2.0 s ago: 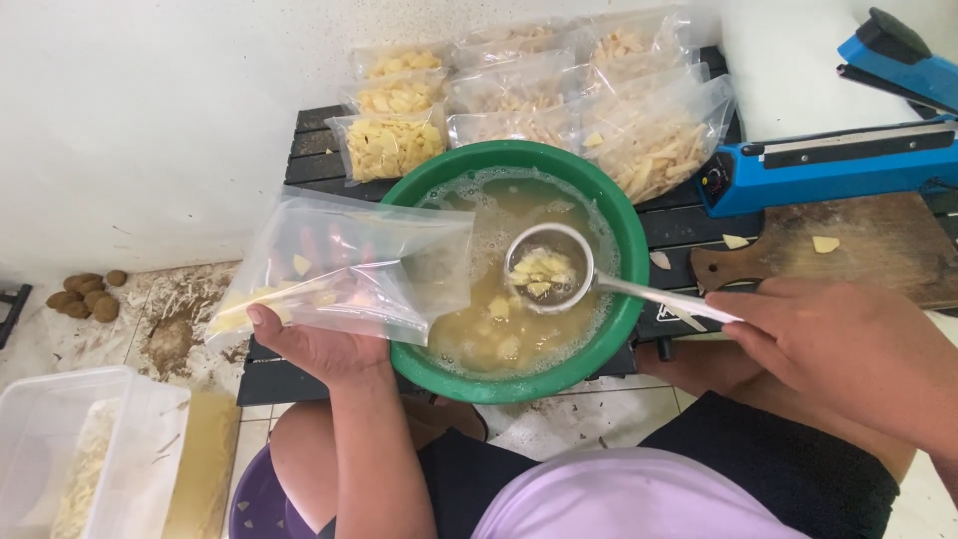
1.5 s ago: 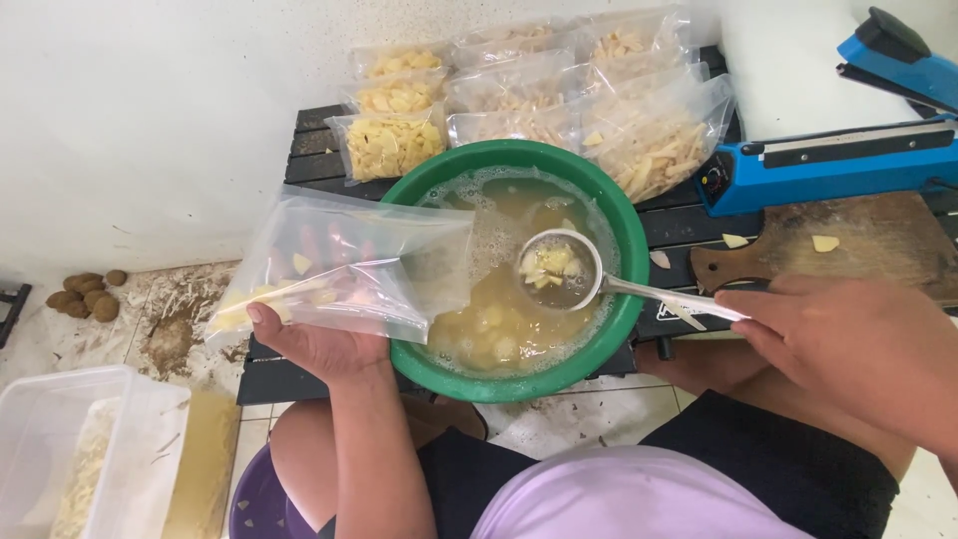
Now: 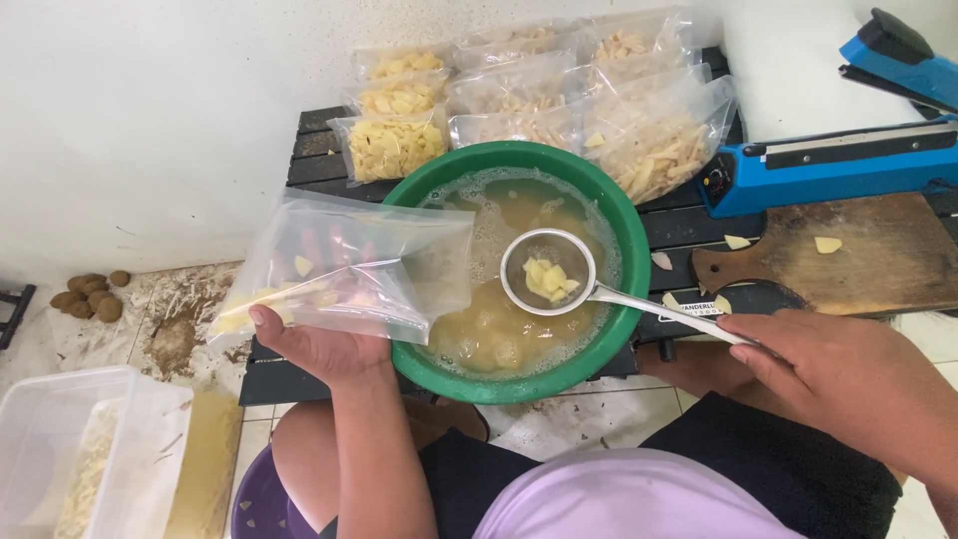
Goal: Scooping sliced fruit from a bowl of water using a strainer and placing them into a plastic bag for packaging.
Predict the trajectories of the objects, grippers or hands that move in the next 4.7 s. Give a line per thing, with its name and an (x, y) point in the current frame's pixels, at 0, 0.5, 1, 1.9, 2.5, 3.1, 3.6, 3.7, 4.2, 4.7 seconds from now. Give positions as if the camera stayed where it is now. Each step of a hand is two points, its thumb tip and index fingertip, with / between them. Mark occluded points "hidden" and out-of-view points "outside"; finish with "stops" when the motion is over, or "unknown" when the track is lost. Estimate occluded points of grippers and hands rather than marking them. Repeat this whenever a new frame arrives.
long-handled metal strainer: (594, 290) (595, 281) (596, 276) (601, 266) (603, 257) (597, 238) (595, 225) (591, 236) stops
right hand: (741, 359)/(725, 321) (733, 368)/(718, 329) (733, 364)/(719, 324) (733, 356)/(723, 320) (731, 351)/(725, 316) (717, 336)/(709, 301) (719, 325)/(710, 289) (708, 329)/(699, 295) stops

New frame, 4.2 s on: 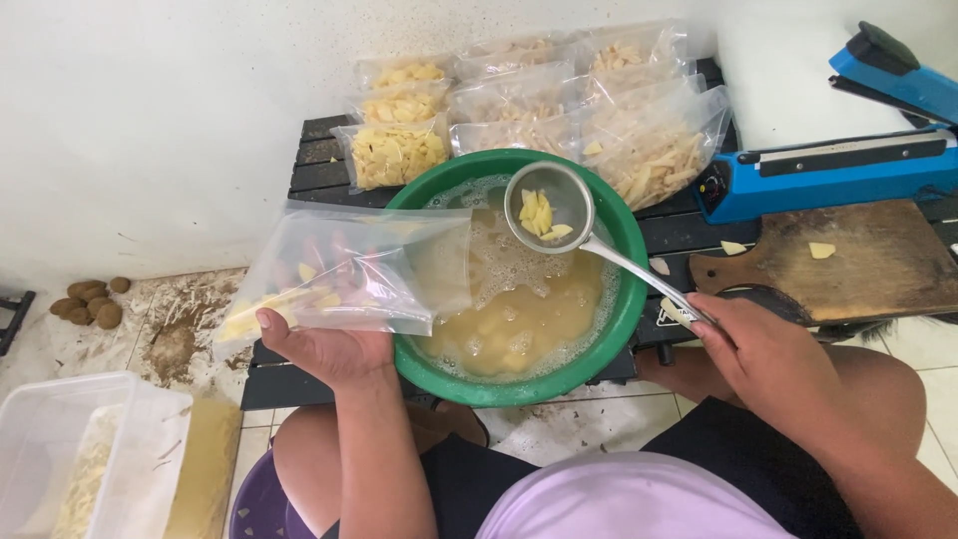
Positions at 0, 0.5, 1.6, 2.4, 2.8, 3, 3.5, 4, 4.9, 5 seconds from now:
long-handled metal strainer: (590, 241) (589, 246) (557, 290) (393, 269) (404, 264) (417, 263) (441, 265) (447, 258) (587, 204) (573, 206)
left hand: (264, 312)/(294, 245) (262, 314)/(290, 244) (269, 310)/(286, 253) (284, 293)/(283, 232) (293, 297)/(293, 239) (293, 296)/(292, 236) stops
right hand: (698, 334)/(692, 298) (699, 333)/(690, 302) (749, 351)/(718, 311) (516, 305)/(486, 295) (537, 304)/(503, 290) (544, 303)/(501, 283) (574, 308)/(544, 291) (588, 313)/(550, 286) (722, 305)/(679, 242) (666, 328)/(653, 243)

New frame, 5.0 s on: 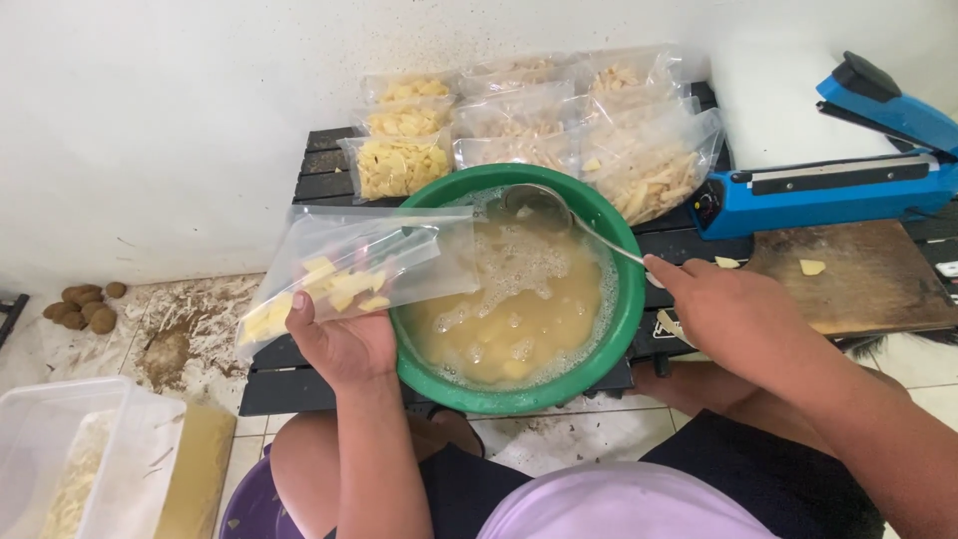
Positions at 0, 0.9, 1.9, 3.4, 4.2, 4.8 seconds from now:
long-handled metal strainer: (575, 219) (564, 275) (571, 256) (577, 271) (558, 274) (566, 249)
right hand: (665, 339)/(651, 255) (674, 304)/(659, 295) (687, 293)/(678, 282) (703, 328)/(685, 293) (707, 295)/(695, 289) (705, 323)/(687, 301)

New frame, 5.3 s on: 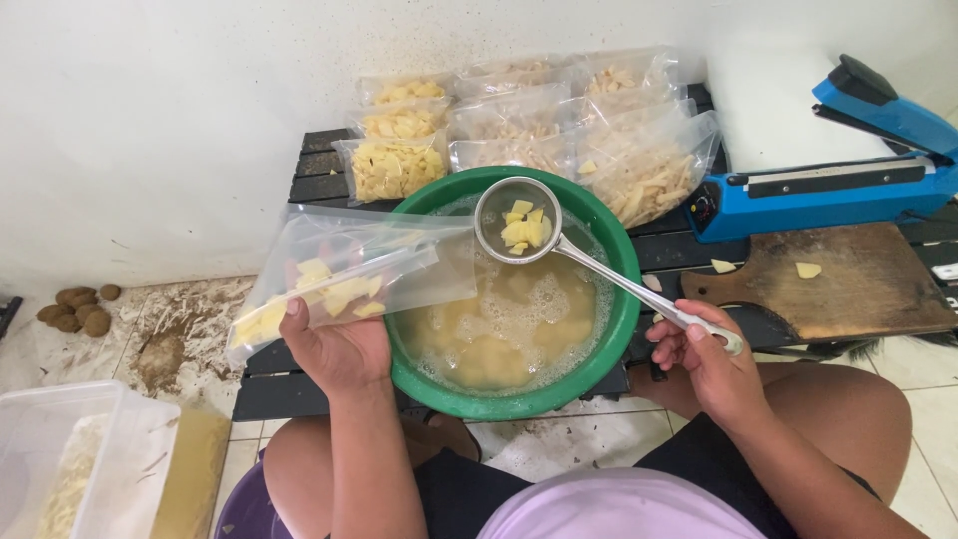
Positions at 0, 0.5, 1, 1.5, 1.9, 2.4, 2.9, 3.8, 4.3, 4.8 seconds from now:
long-handled metal strainer: (563, 244) (564, 240) (566, 237) (566, 235) (562, 245) (563, 247) (561, 253) (562, 251) (562, 259) (558, 265)
right hand: (694, 327)/(679, 300) (691, 328)/(676, 302) (691, 329)/(676, 302) (688, 328)/(672, 300) (692, 321)/(679, 296) (707, 311)/(693, 288) (704, 317)/(689, 293) (713, 310)/(698, 293) (704, 315)/(694, 299) (705, 314)/(699, 302)

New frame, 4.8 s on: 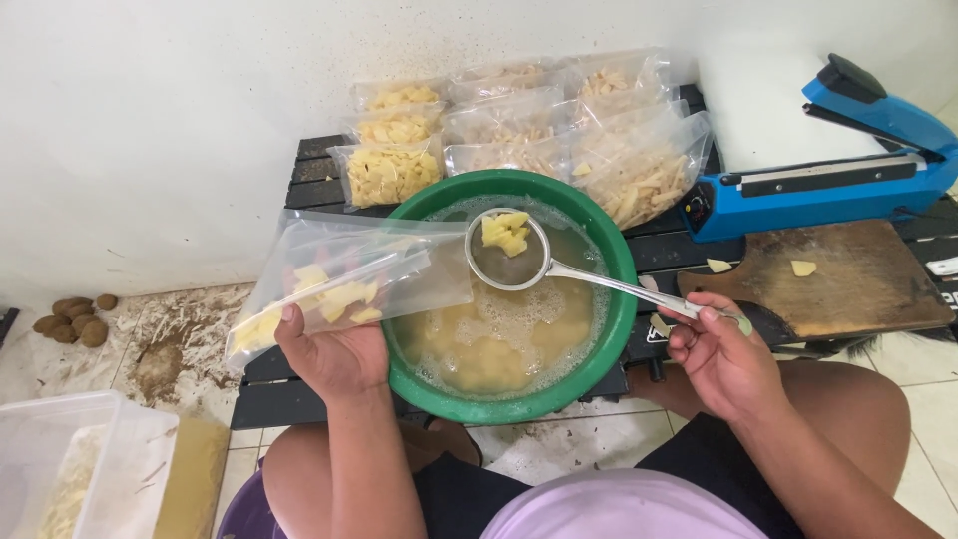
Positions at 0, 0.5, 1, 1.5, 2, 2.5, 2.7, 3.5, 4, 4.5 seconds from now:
right hand: (701, 312)/(695, 301) (709, 309)/(702, 301) (699, 309)/(691, 302) (705, 317)/(690, 306) (720, 306)/(705, 296) (703, 317)/(688, 307) (709, 309)/(699, 303) (699, 317)/(684, 305) stops

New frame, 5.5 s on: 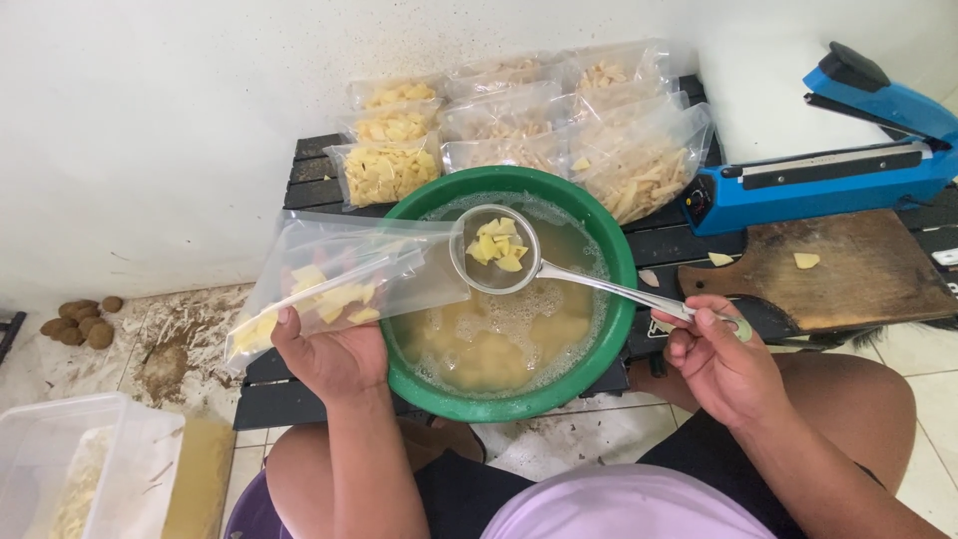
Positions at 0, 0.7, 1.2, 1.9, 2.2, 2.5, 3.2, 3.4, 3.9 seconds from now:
long-handled metal strainer: (545, 269) (555, 259) (546, 272) (555, 259) (560, 263) (551, 265) (515, 273) (476, 276) (446, 295)
left hand: (282, 304)/(300, 260) (300, 317)/(293, 257) (270, 327)/(300, 253) (294, 326)/(294, 260) (265, 331)/(297, 277) (261, 328)/(306, 271) (274, 314)/(299, 251) (286, 310)/(315, 252) (290, 312)/(302, 259)
right hand: (702, 315)/(690, 301) (711, 309)/(705, 304) (702, 314)/(697, 309) (711, 306)/(706, 303) (727, 312)/(724, 306) (750, 328)/(744, 313) (706, 346)/(698, 332) (654, 365)/(638, 348) (565, 377)/(555, 374)

